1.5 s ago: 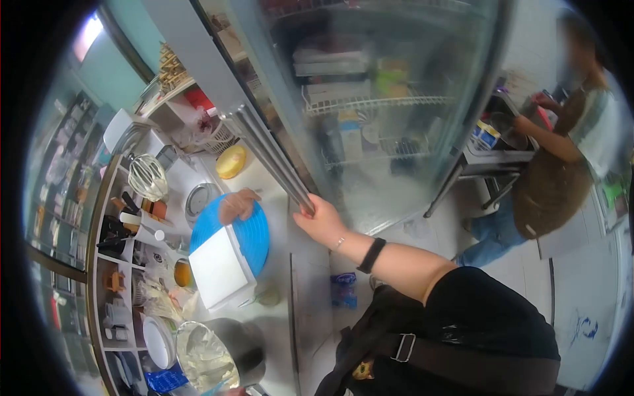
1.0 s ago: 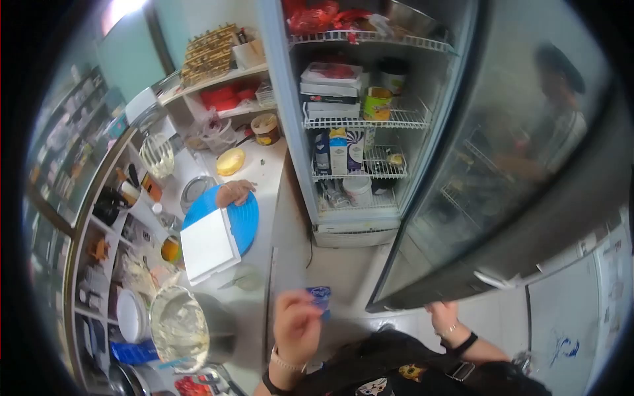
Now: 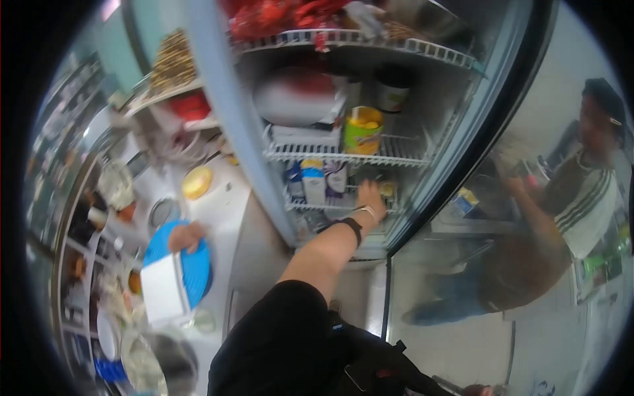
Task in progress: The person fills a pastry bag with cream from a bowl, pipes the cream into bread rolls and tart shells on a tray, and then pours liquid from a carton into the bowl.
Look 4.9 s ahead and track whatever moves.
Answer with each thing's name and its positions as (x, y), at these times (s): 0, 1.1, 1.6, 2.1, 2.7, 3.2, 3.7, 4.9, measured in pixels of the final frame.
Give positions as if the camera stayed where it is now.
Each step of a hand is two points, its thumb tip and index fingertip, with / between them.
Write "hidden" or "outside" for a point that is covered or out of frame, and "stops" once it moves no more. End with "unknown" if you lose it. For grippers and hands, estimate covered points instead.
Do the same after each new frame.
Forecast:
glass refrigerator door: (515, 257) (578, 257) (585, 253) (585, 272) (571, 312) (197, 384) (157, 277) (157, 277)
blue and white cream carton: hidden hidden hidden (361, 206) (291, 370) outside (176, 380) (174, 361)
left hand: (381, 201)/(372, 181) (374, 178)/(367, 171) (381, 178)/(371, 172) (364, 216)/(368, 212) (298, 366)/(276, 352) outside/(176, 383) (191, 381)/(159, 370) (180, 372)/(164, 366)
right hand: (481, 368)/(480, 369) outside outside (467, 389)/outside (427, 388)/(429, 389) (263, 336)/(270, 334) (226, 265)/(225, 247) (191, 369)/(164, 354)

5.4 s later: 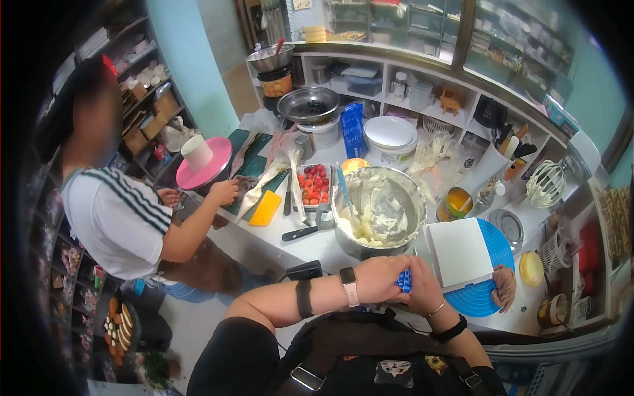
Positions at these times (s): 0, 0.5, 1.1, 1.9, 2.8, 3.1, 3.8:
blue and white cream carton: (403, 282) (399, 280) (400, 278) (395, 281) (386, 287) (378, 289) (390, 291)
left hand: (403, 289)/(404, 266) (395, 290)/(402, 261) (405, 288)/(399, 270) (399, 280)/(399, 270) (390, 276)/(394, 270) (385, 277)/(389, 274) (395, 291)/(384, 275)
right hand: (389, 292)/(405, 258) (389, 304)/(405, 258) (396, 289)/(406, 266) (397, 280)/(412, 274) (398, 282)/(406, 274) (396, 286)/(405, 276) (399, 281)/(405, 271)

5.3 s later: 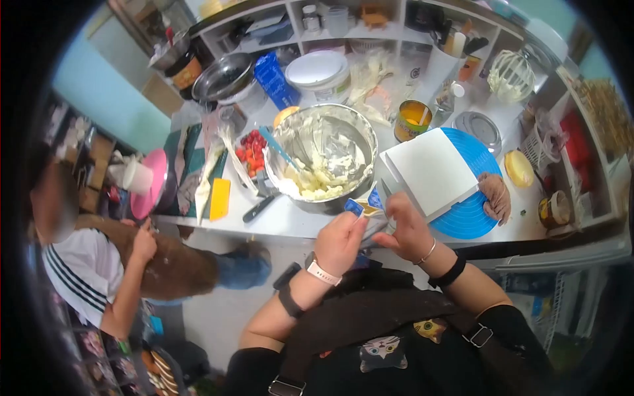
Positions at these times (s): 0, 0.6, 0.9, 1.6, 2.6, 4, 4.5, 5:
blue and white cream carton: (368, 218) (375, 224) (373, 226) (368, 232) (365, 125) (307, 120) (303, 122) (310, 116)
left hand: (366, 223)/(358, 229) (346, 205)/(348, 201) (370, 242)/(351, 211) (379, 269)/(371, 228) (247, 221)/(247, 210) (289, 95)/(276, 76) (287, 76)/(287, 76) (288, 80)/(293, 78)
right hand: (377, 223)/(384, 202) (397, 228)/(408, 226) (391, 232)/(403, 230) (408, 233)/(401, 221) (403, 118)/(412, 84) (298, 91)/(297, 64) (301, 77)/(305, 61) (317, 69)/(313, 77)

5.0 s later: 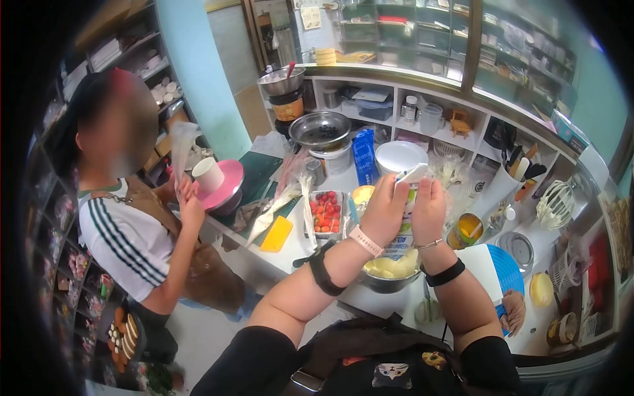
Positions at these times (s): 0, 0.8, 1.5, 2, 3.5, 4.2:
blue and white cream carton: (405, 213) (410, 199) (432, 183) (434, 176) (416, 159) (410, 161)
left hand: (404, 182)/(402, 177) (404, 192)/(406, 195) (411, 206)/(395, 196) (417, 203)/(413, 198) (410, 184)/(406, 187) (405, 184)/(402, 183)
right hand: (422, 179)/(415, 181) (417, 183)/(413, 183) (430, 186)/(430, 186) (433, 182)/(433, 178) (415, 183)/(413, 181) (405, 211)/(402, 202)

